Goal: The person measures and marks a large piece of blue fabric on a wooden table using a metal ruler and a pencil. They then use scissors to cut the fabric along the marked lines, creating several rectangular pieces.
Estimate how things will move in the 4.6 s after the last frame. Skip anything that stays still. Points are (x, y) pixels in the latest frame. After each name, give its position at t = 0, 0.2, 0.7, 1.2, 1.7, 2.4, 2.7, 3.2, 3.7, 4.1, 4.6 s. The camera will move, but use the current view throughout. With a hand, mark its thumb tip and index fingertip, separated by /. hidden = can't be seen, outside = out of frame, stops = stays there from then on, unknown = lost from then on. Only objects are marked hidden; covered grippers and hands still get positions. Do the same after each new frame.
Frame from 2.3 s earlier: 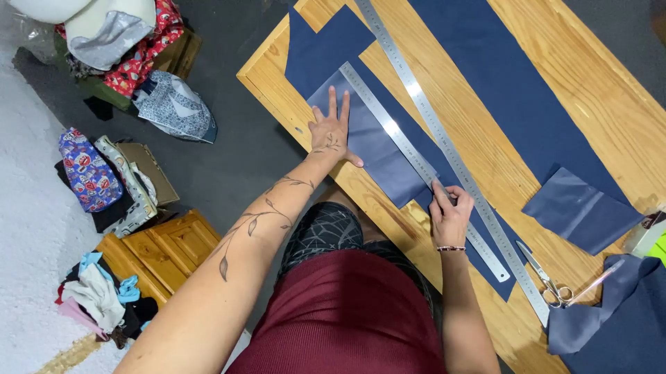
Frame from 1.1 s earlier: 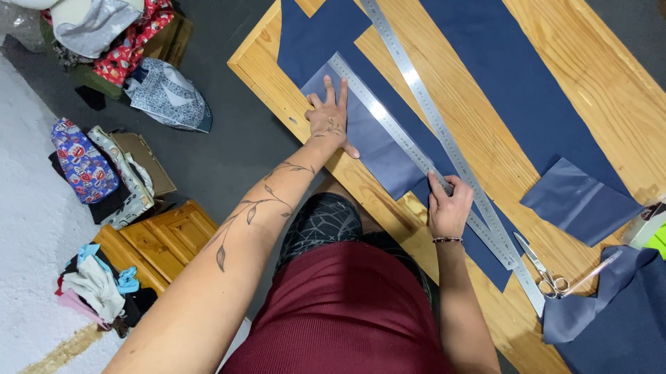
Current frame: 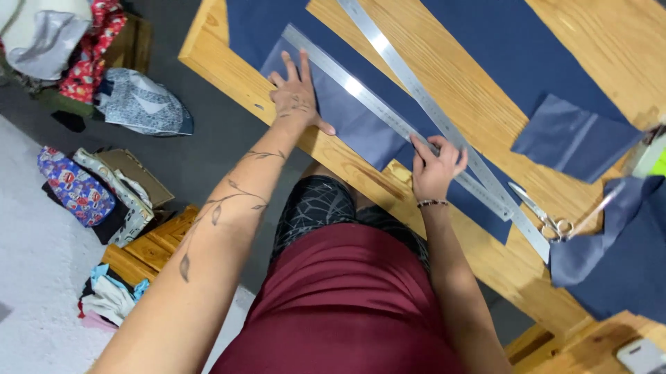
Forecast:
short metal ruler: (401, 125) (400, 125) (400, 123) (400, 123) (400, 128) (439, 121) (370, 131) (370, 131) (370, 131) (370, 131) (435, 111)
left hand: (336, 134)/(301, 50) (336, 134)/(300, 49) (336, 133)/(300, 49) (336, 133)/(301, 48) (331, 137)/(299, 54) (325, 138)/(291, 60) (330, 139)/(290, 58) (326, 139)/(291, 58) (326, 133)/(292, 56) (330, 124)/(294, 55) (289, 73)/(270, 57)
right hand: (421, 150)/(411, 137) (419, 148)/(416, 139) (419, 148)/(416, 145) (416, 148)/(419, 142) (413, 148)/(424, 135) (443, 141)/(457, 131) (391, 223)/(407, 207) outside unknown

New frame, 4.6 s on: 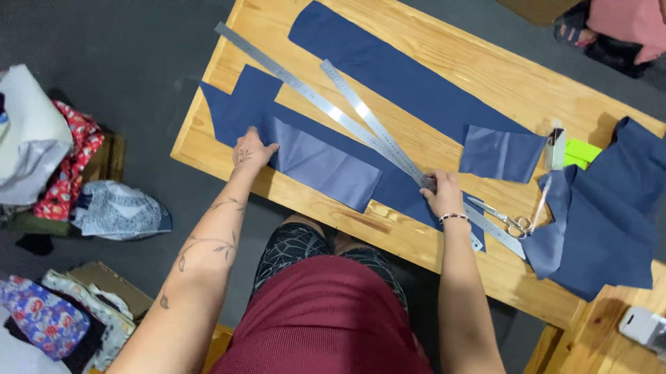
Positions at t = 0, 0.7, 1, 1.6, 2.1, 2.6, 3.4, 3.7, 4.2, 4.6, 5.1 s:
short metal ruler: (399, 152) (411, 126) (405, 130) stops
long metal ruler: (364, 134) (364, 134) (378, 142) (380, 144) (399, 187) (432, 224) (413, 229) (408, 228) stops
shiny blue rectangular fabric piece: (321, 164) (443, 224) (510, 239) hidden hidden hidden hidden hidden hidden hidden hidden
left hand: (276, 146)/(257, 137) (447, 235)/(446, 221) (439, 255)/(443, 231) (335, 190)/(332, 163) (297, 169)/(281, 148) (286, 165)/(265, 150) (276, 165)/(266, 144) (296, 165)/(268, 146) (304, 167)/(269, 149) stops
right hand: (422, 191)/(429, 175) (441, 145)/(435, 143) (431, 190)/(436, 176) (432, 184)/(432, 173) (445, 223)/(456, 218) (469, 238)/(486, 240) (481, 244)/(488, 246) (501, 267)/(507, 262) (497, 269)/(507, 260) stops

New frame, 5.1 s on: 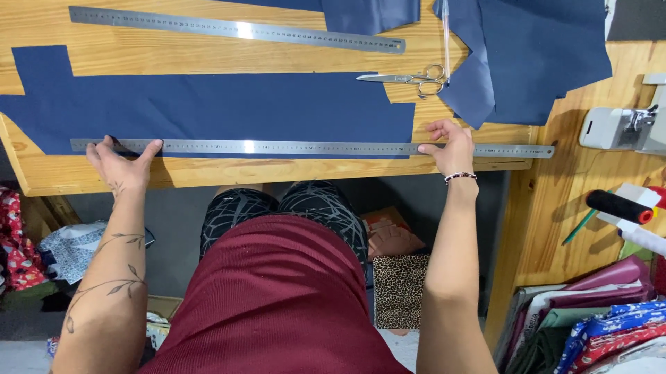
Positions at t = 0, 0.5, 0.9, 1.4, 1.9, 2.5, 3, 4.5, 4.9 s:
long metal ruler: (312, 149) (307, 148) (312, 149) (315, 148) (328, 144) (369, 142) (324, 142) (325, 139) (338, 145)
orange pen with clear cap: (446, 39) (446, 39) (443, 30) (458, 37) (448, 165) (440, 164) (419, 155) (404, 172) (434, 166)
left hand: (157, 138)/(107, 140) (154, 140)/(104, 138) (151, 146)/(112, 137) (152, 145)/(104, 135) (160, 144)/(105, 141) (171, 146)/(117, 135) (166, 150)/(124, 140) (146, 148)/(100, 138) (151, 144)/(115, 146)
right hand: (419, 148)/(426, 132) (421, 128)/(425, 119) (441, 58)/(451, 53) (450, 66)/(452, 66) (463, 142)/(457, 136) (451, 150)/(445, 140) (433, 133)/(429, 138) (412, 157)/(411, 153) (432, 152)/(438, 140)

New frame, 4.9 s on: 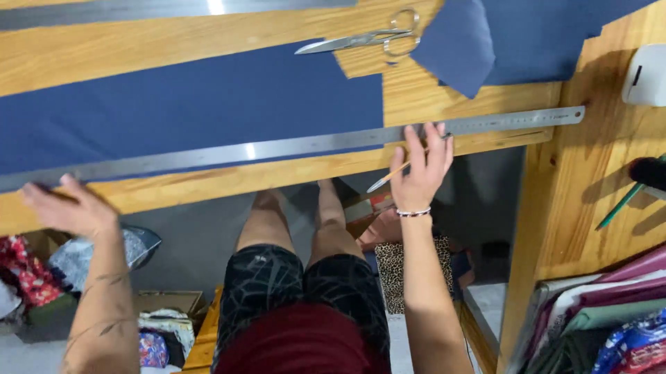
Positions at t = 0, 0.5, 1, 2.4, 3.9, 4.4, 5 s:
long metal ruler: (286, 148) (298, 149) (290, 149) (277, 156) (280, 149) (281, 149) (269, 151)
orange pen with clear cap: (406, 164) (408, 161) (409, 159) (358, 118) (422, 138) stops
left hand: (64, 178)/(25, 185) (65, 183)/(29, 182) (68, 181)/(33, 180) (68, 181)/(35, 180) (71, 179)/(47, 176) (70, 180)/(48, 179) (69, 183)/(29, 186)
right hand: (403, 146)/(408, 130) (401, 145)/(405, 130) (399, 145)/(407, 129) (338, 105)/(380, 72) (399, 126)/(404, 117) stops

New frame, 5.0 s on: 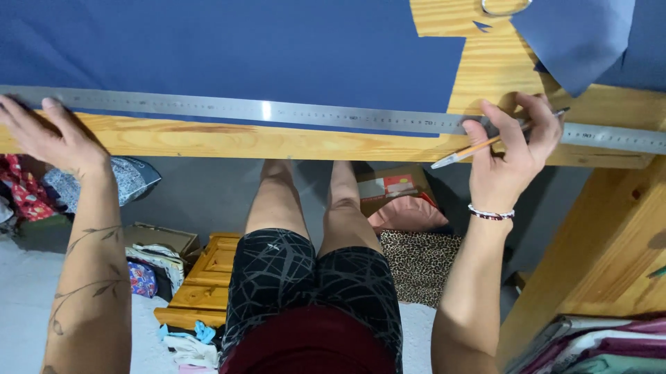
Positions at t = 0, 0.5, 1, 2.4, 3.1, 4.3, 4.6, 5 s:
long metal ruler: (297, 112) (299, 112) (259, 117) (292, 113) (165, 118) outside outside outside
orange pen with clear cap: (497, 138) (496, 139) (485, 148) (501, 141) (175, 163) outside outside outside
left hand: (49, 104)/(0, 98) (56, 106)/(8, 99) (52, 106)/(0, 101) (56, 105)/(9, 98) (54, 102)/outside (27, 130)/outside (28, 130)/outside (34, 132)/outside
right hand: (468, 116)/(483, 107) (469, 117)/(482, 111) (479, 113)/(475, 111) (474, 122)/(488, 111) (150, 142)/(140, 109) outside outside outside

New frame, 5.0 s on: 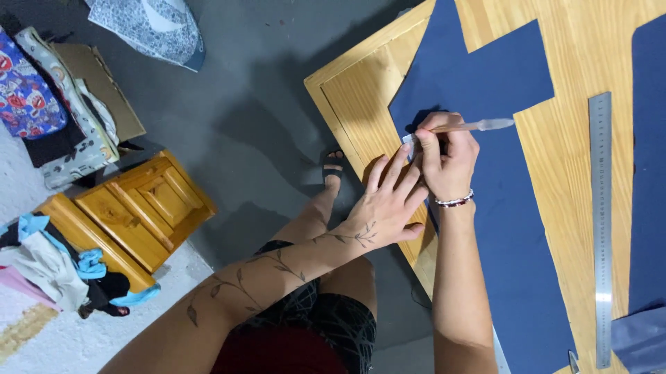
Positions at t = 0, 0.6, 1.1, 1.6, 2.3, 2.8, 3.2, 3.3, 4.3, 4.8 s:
long metal ruler: (493, 343) (501, 321) (521, 343) (544, 365) (546, 372) (525, 349) (524, 346) (525, 346) (529, 348) (531, 349)
orange pen with clear cap: (463, 128) (487, 336) (474, 365) (507, 373) outside outside stops
left hand: (418, 224)/(424, 185) (439, 230)/(444, 190) (477, 244)/(470, 197) (515, 250)/(514, 203) (517, 242)/(522, 211) (510, 233)/(513, 196) (508, 231)/(517, 201) stops
right hand: (419, 125)/(423, 127) (514, 316)/(515, 306) (489, 350)/(506, 347) (519, 362)/(532, 357) outside outside stops

